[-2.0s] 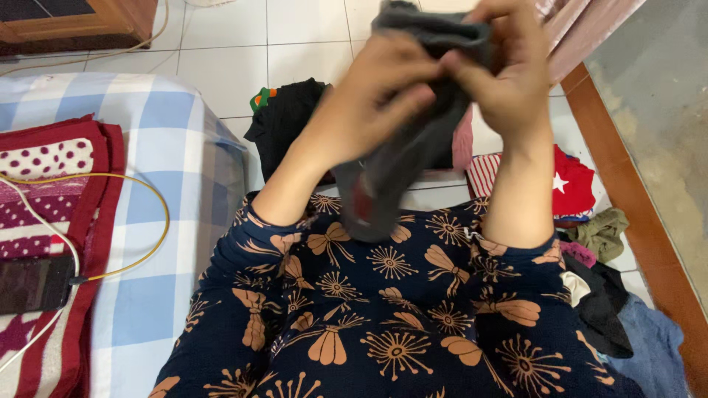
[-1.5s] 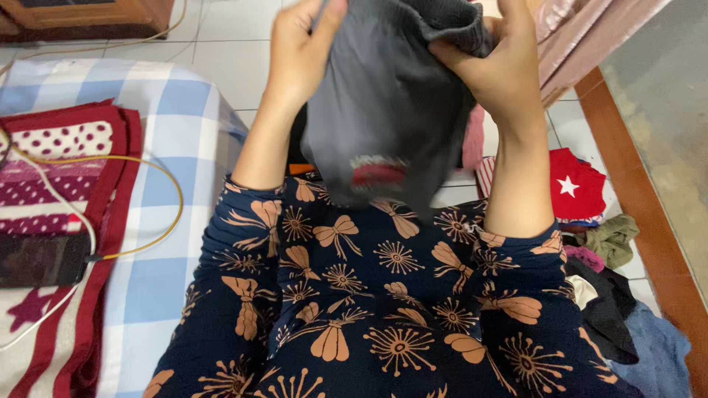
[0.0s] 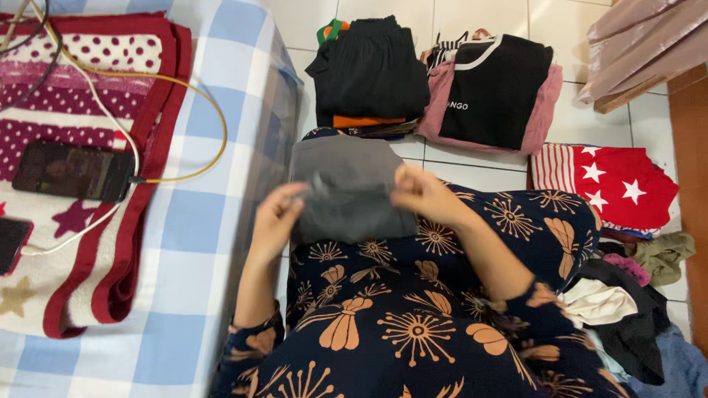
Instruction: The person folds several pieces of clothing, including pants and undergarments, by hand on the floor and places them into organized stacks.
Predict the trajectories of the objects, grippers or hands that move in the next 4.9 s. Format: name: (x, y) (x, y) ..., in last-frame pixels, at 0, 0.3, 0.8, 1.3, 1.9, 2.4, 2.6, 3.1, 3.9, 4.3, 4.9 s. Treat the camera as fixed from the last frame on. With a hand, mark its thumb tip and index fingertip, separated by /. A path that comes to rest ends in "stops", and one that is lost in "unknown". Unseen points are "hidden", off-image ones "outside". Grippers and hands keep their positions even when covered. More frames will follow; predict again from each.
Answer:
gray shorts with red print: (348, 190) (348, 183) (379, 43) (378, 39) (379, 54) stops
black drawstring shorts: (635, 329) (635, 329) (635, 329) (635, 329) (635, 329) (615, 288) (618, 285) (493, 182) (380, 166) (411, 165) (389, 210)
left hand: (300, 205)/(303, 189) (313, 181)/(282, 160) (335, 48)/(350, 25) (373, 78)/(361, 42) (487, 158)/(516, 127) (535, 203)/(567, 194) (539, 205)/(567, 198) (489, 176)/(496, 140) (393, 126)/(375, 94) (378, 130)/(367, 124) (370, 189)/(374, 151)
right hand: (394, 203)/(397, 190) (376, 176)/(392, 149) (421, 57)/(407, 37) (393, 77)/(403, 45) (497, 162)/(528, 131) (613, 313)/(659, 328) (662, 310)/(662, 315) (559, 223)/(575, 197) (480, 212)/(488, 193) (503, 238)/(504, 229) (408, 156)/(390, 126)

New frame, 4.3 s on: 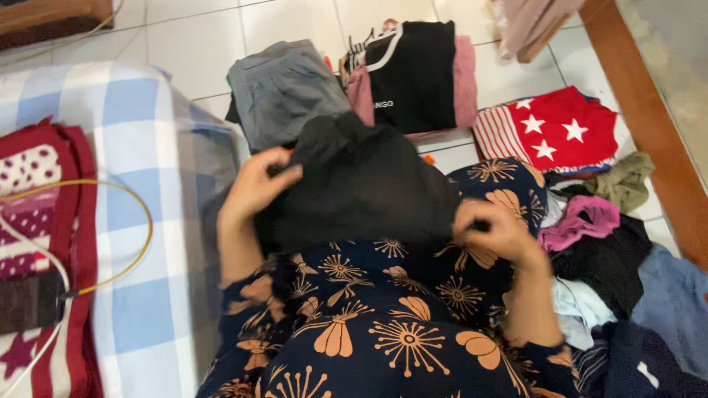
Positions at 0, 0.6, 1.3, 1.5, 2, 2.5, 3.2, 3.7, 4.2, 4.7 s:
black drawstring shorts: (356, 188) (348, 240) outside (327, 25) (345, 80) (315, 67) (292, 219) (310, 234) (304, 225) (283, 74)
left hand: (301, 175)/(290, 172) (315, 234)/(306, 194) unknown
right hand: (455, 240)/(454, 231) (341, 189)/(311, 168) outside outside outside outside (358, 256)/(333, 224) (320, 213)/(320, 189) (318, 209)/(301, 181) (308, 63)/(303, 44)

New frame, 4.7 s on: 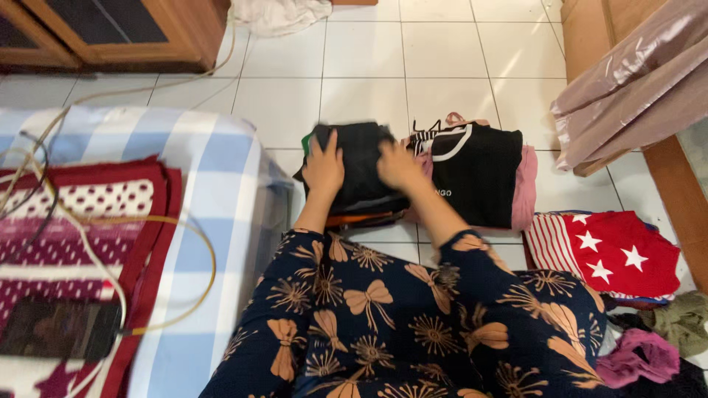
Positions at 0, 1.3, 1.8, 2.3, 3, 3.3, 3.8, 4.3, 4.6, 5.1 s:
black drawstring shorts: (356, 164) (360, 185) stops
black stretch undershorts: outside outside outside outside (641, 331) (527, 347) (525, 359) (577, 293) (492, 286) (451, 325)
left hand: (341, 153)/(334, 128) (531, 336)/(558, 319) (572, 370)/(593, 361) outside/(650, 367) (505, 189)/(527, 180) (509, 307)/(545, 290) outside (450, 350)/(438, 350) (483, 312)/(477, 321) (432, 230)/(443, 237)
right hand: (382, 158)/(380, 139) (566, 334)/(586, 315) outside outside outside (487, 294)/(478, 274) (489, 297)/(473, 290) (537, 291)/(516, 283) (547, 299)/(524, 292) (552, 298)/(526, 296)

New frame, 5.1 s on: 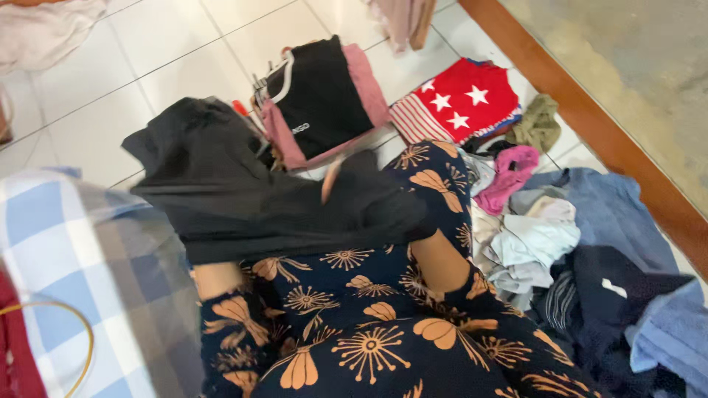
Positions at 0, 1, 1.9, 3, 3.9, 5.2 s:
black stretch undershorts: (288, 210) (331, 237) (297, 231) (214, 134) (178, 190) (238, 280)
left hand: (244, 142)/(264, 144) (226, 332)/(210, 336) (180, 181)/(195, 184) (29, 63)/(50, 39) (137, 126)/(117, 87) (225, 286)/(187, 284)
right hand: (383, 150)/(365, 160) (475, 237)/(487, 225) (351, 143)/(340, 132) outside (213, 69)/outside (268, 249)/(256, 221)

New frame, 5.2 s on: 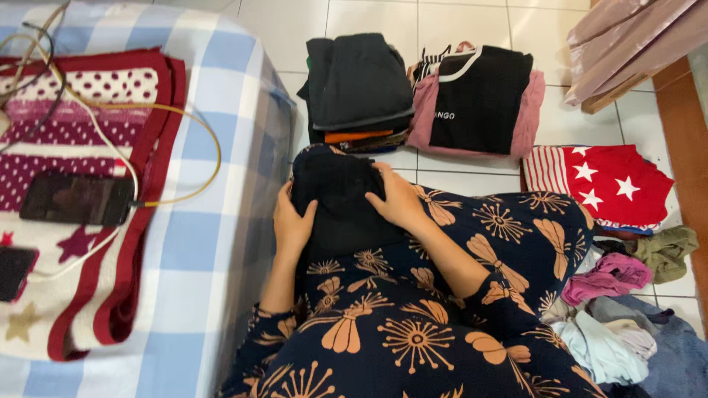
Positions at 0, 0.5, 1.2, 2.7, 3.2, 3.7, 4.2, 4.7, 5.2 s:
black stretch undershorts: (343, 205) (399, 162) (490, 63) (489, 74) stops
gray-blue denim-look shorts: hidden hidden hidden (665, 288) (665, 288) (665, 288) (689, 312) outside (512, 126)
pale blue and gray undergarments: (597, 352) (597, 352) (597, 352) (597, 352) (582, 333) (540, 317) (540, 317) (540, 317) hidden
left hand: (314, 202)/(288, 182) (365, 151)/(359, 143) (454, 105)/(461, 79) (558, 269)/(580, 263) (554, 275)/(588, 260) (526, 285)/(552, 277) (544, 272)/(566, 264) (613, 210)/(630, 135) (465, 32)/(478, 35)
right hand: (369, 195)/(374, 167) (429, 158)/(420, 140) (466, 101)/(491, 58) (556, 308)/(579, 300) (607, 350)/(607, 329) (603, 328)/(608, 312) (660, 311)/(652, 309) outside (619, 125)/(640, 127)

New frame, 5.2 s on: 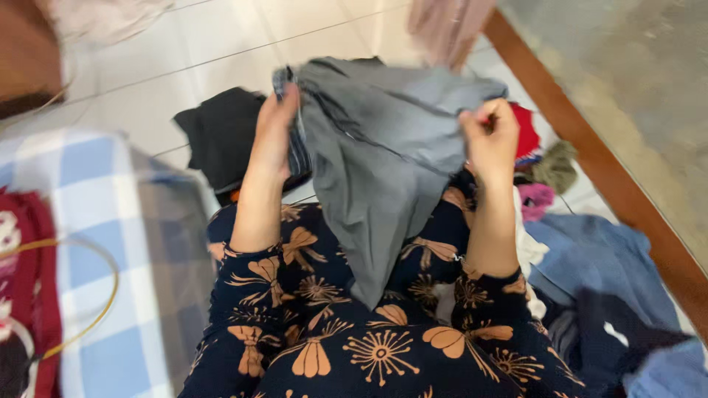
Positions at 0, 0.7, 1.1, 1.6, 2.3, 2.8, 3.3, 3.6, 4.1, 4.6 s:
gray-blue denim-look shorts: (376, 149) (281, 128) (323, 156) (347, 170) (367, 183) (382, 130) (427, 119) (414, 127) (343, 161) (292, 192)
left hand: (294, 91)/(310, 86) (278, 155)/(255, 111) (268, 129)/(275, 132) (396, 206)/(399, 183) (343, 134)/(332, 144) (305, 114)/(280, 99) (367, 159)/(387, 184) (374, 153)/(388, 159) (205, 152)/(231, 154) (370, 193)/(346, 208)
right hand: (459, 115)/(476, 111) (322, 153)/(328, 121) (408, 136)/(417, 119) (363, 165)/(358, 160) (356, 168)/(351, 165) (466, 153)/(480, 97) (398, 143)/(476, 84) (402, 170)/(475, 114) (502, 141)/(521, 119) (342, 174)/(323, 174)

